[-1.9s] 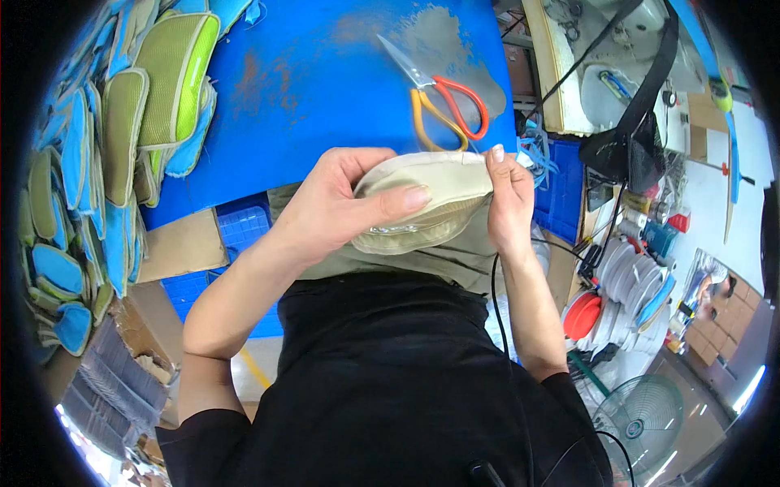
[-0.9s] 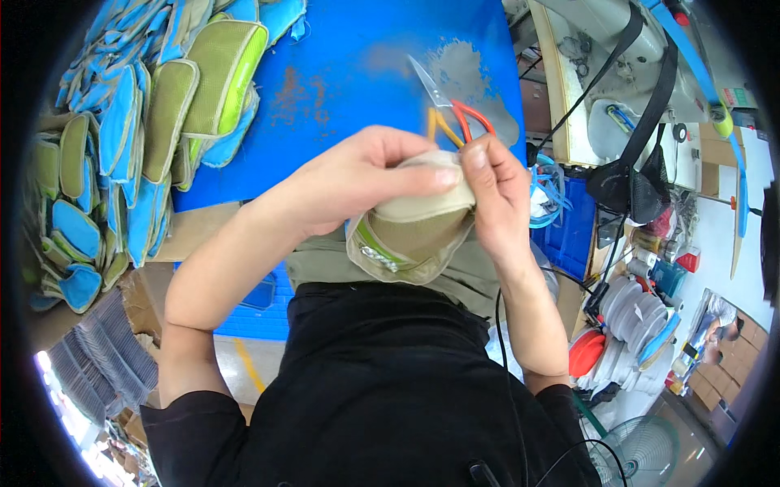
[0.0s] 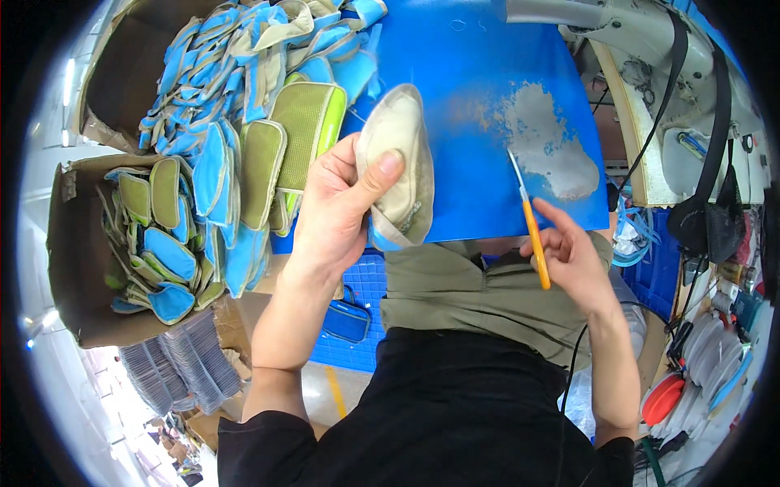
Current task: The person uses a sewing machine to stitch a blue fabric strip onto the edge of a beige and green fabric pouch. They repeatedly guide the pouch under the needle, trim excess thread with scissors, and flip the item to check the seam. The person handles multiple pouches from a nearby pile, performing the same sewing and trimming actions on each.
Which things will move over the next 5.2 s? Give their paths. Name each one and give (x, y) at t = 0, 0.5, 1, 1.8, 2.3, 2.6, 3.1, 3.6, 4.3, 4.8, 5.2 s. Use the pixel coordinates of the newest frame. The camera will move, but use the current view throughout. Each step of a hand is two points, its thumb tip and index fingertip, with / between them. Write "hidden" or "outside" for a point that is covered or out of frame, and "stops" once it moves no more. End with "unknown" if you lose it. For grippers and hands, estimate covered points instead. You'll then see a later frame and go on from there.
beige, green and blue fabric pouch: (396, 167) (411, 167) (420, 169) (427, 231) (427, 236) (453, 228) (465, 217) (472, 192) (468, 220) (466, 196) (428, 73)
scissors with red and yellow handles: (528, 213) (542, 277) (518, 313) (559, 192) (550, 200) (548, 206) stops
left hand: (398, 153)/(406, 142) (421, 159)/(422, 154) (429, 166)/(435, 158) (467, 202)/(438, 217) (482, 200)/(450, 221) (507, 193)/(484, 204) (485, 212)/(476, 197) (412, 169)/(431, 151) (412, 178)/(395, 175) (405, 126)/(431, 106) (409, 0)/outside
right hand: (537, 261)/(535, 205) (555, 341)/(526, 256) (536, 366)/(499, 290) (553, 216)/(566, 172) (555, 208)/(564, 165) (497, 225)/(498, 177) (513, 205)/(537, 197) (527, 218)/(530, 210) (512, 251)/(521, 224) (624, 192)/(633, 164) unknown

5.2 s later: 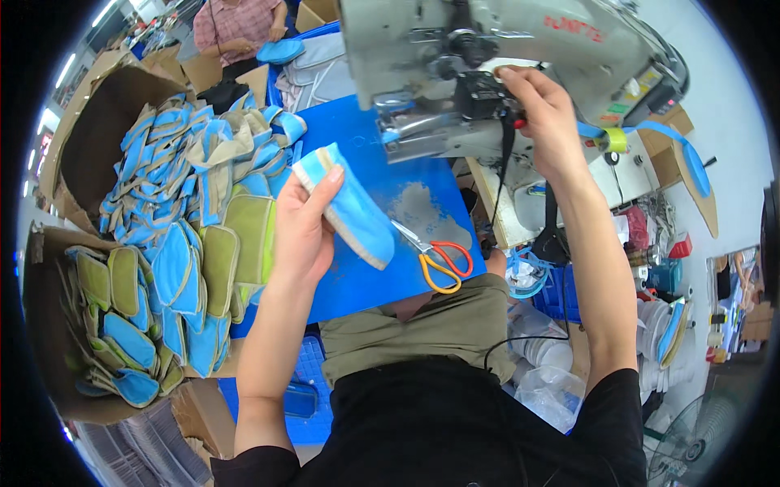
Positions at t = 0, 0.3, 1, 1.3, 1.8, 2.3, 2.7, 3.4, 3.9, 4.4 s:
beige, green and blue fabric pouch: (347, 209) (355, 183) (364, 182) (368, 174) (374, 170) (375, 168) (375, 167) (376, 165) (373, 153) (375, 160)
metal swing-away binding guide with black bracket: (453, 107) (486, 109) (477, 106) stops
left hand: (337, 169)/(335, 159) (348, 147)/(346, 139) (367, 129)/(367, 120) (363, 112)/(367, 103) (369, 118)/(370, 114) (391, 147)/(381, 131) (392, 145)/(381, 127) (391, 145)/(378, 126) (380, 171)/(364, 170) (380, 152)/(382, 147)
right hand: (503, 78)/(499, 73) (531, 64)/(524, 62) (388, 166)/(384, 169) (391, 148)/(383, 154) (392, 154)/(381, 157) (397, 172)/(390, 166) (396, 169)/(390, 163) (395, 161)/(390, 156) (391, 178)/(390, 164) (389, 173)/(388, 170)

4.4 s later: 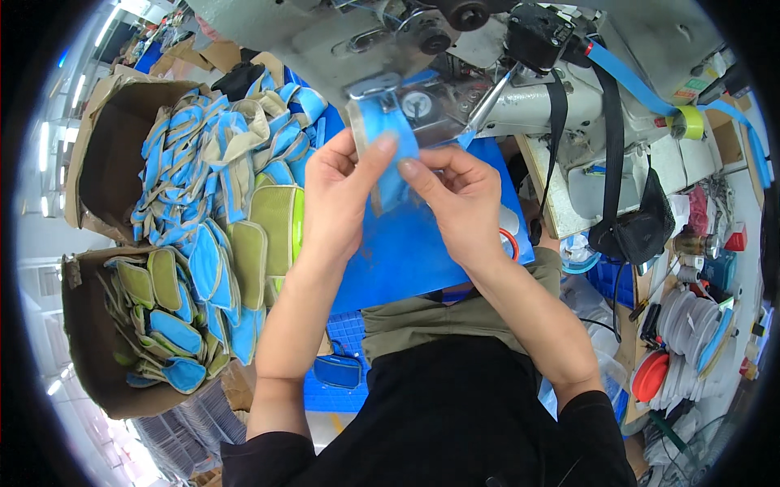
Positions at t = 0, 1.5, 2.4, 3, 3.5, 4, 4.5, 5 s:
beige, green and blue fabric pouch: (384, 152) (384, 148) (379, 152) (380, 157) (382, 161) (388, 167) stops
scissors with red and yellow handles: (505, 241) (505, 241) (505, 241) (505, 241) (505, 241) (505, 241) (505, 241) (457, 245)
left hand: (387, 144)/(393, 134) (397, 139)/(376, 123) (390, 133)/(372, 117) (388, 132)/(373, 114) (389, 131)/(373, 113) (387, 128)/(371, 108) (341, 132)/(344, 118) (316, 165)/(322, 143)
right hand: (403, 168)/(404, 161) (396, 163)/(400, 156) (389, 155)/(392, 146) (384, 154)/(393, 150) (384, 153)/(393, 150) (390, 151)/(394, 148) unknown

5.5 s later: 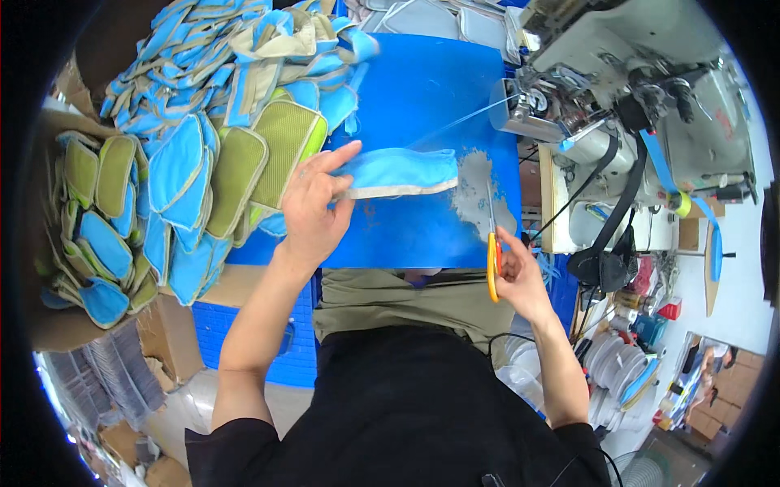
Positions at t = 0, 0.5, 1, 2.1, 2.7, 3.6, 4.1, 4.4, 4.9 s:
beige, green and blue fabric pouch: (392, 172) (392, 183) (373, 203) (434, 353) (454, 311) (453, 302) (448, 307) (449, 314) (436, 274)
scissors with red and yellow handles: (494, 241) (471, 222) (489, 215) (470, 199) stops
left hand: (345, 181)/(345, 181) (363, 196)/(361, 197) (362, 207)/(362, 210) (433, 332)/(449, 344) (427, 296)/(433, 287) (412, 296)/(425, 299) (433, 304)/(437, 297) (432, 300)/(442, 305) (409, 249)/(413, 237)
right hand: (484, 274)/(495, 231) (457, 260)/(472, 208) (482, 231)/(492, 199) (468, 299)/(469, 326) (486, 290)/(501, 317) (480, 267)/(473, 293) (437, 270)/(442, 301) (441, 266)/(442, 299) (457, 262)/(449, 268)

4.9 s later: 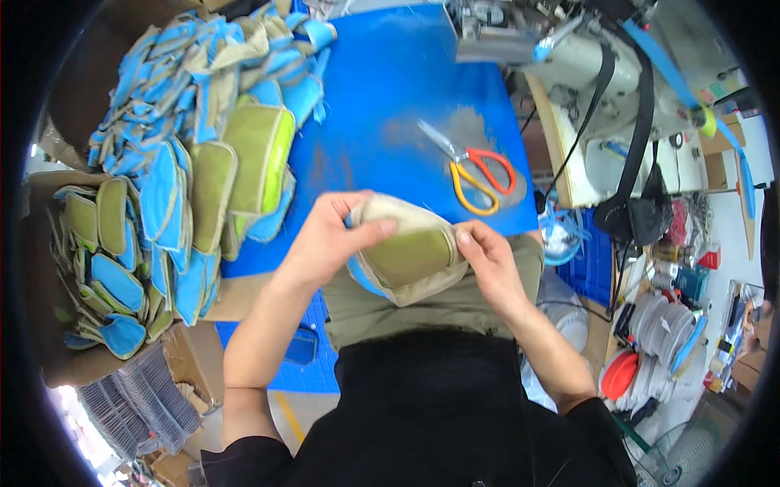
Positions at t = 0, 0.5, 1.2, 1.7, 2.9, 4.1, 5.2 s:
beige, green and blue fabric pouch: (406, 250) outside stops
scissors with red and yellow handles: (467, 163) (467, 163) (471, 185) (467, 188) (553, 168) (475, 122) (474, 179)
metal swing-away binding guide with black bracket: (579, 18) (579, 18) (579, 18) (569, 18) (551, 16) stops
left hand: (391, 228)/(397, 213) (503, 266)/(508, 241) (537, 194)/(504, 106) (540, 49)/outside (463, 30)/(454, 25) (458, 27)/(452, 30) (217, 57)/(217, 46)
right hand: (458, 235)/(451, 243) (478, 211)/(486, 179) (483, 227)/(490, 184) (476, 223)/(485, 179) (588, 224)/(535, 131) (453, 179)/(486, 99) (483, 218)/(484, 191)

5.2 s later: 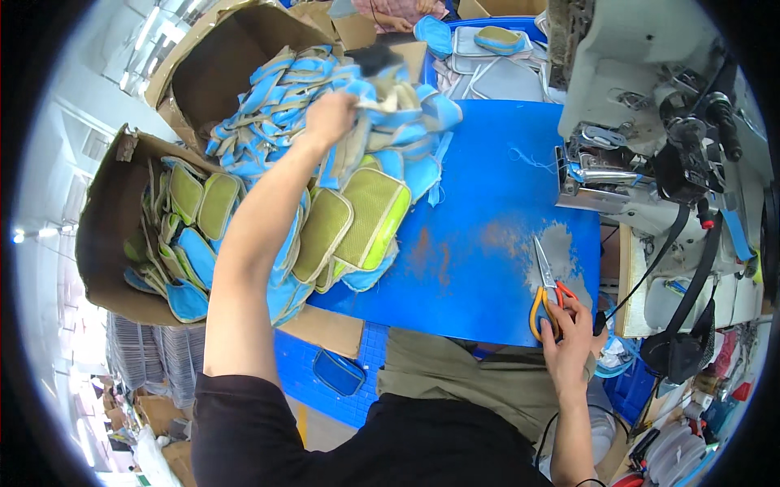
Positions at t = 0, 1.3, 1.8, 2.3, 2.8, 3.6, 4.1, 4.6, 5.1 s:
blue and beige fabric strip loop: (380, 107) (446, 302) (477, 289) (522, 300) (475, 286) (443, 278) (486, 310) (477, 310) (472, 307)
left hand: (353, 110)/(353, 99) (412, 158)/(453, 172) (433, 165)/(456, 160) (455, 234)/(475, 254) (413, 177)/(448, 173) (324, 201)/(365, 184) (480, 290)/(500, 276) (485, 311)/(462, 239) (474, 296)/(448, 229)
right hand: (547, 328)/(555, 305) (431, 415)/(443, 401) (502, 381)/(508, 379) (611, 316)/(583, 312) (501, 367)/(504, 369) (514, 359)/(523, 361) (484, 342)/(496, 335) (487, 340)/(499, 335) (498, 338)/(502, 333)

